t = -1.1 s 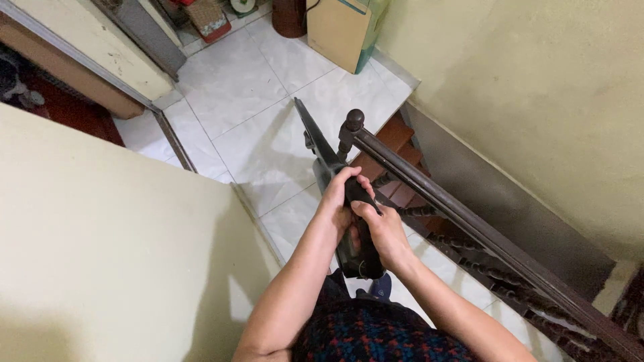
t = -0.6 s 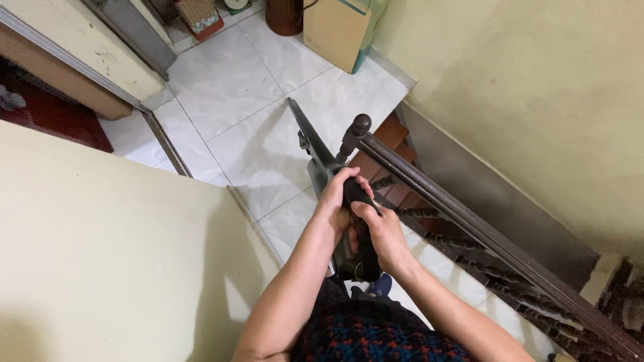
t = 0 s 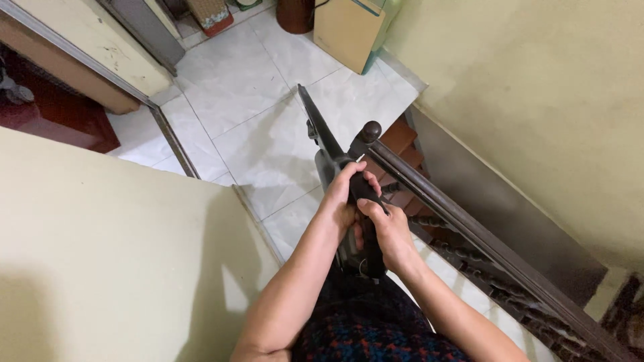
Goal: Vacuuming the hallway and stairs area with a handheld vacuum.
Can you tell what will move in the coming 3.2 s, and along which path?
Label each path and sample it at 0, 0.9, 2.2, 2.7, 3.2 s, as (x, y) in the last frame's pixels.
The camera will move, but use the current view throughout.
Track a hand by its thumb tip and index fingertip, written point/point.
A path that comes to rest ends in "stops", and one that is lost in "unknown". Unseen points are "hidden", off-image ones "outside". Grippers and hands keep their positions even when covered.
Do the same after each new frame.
black handheld vacuum with crevice nozzle: (349, 183) (337, 105) (346, 77) (358, 69) (356, 56)
left hand: (362, 162)/(365, 178) (342, 87)/(345, 102) (370, 77)/(362, 93) (382, 68)/(370, 81) (374, 62)/(358, 73)
right hand: (364, 203)/(359, 219) (352, 105)/(349, 128) (348, 67)/(328, 86) (355, 52)/(336, 71) (343, 38)/(325, 56)

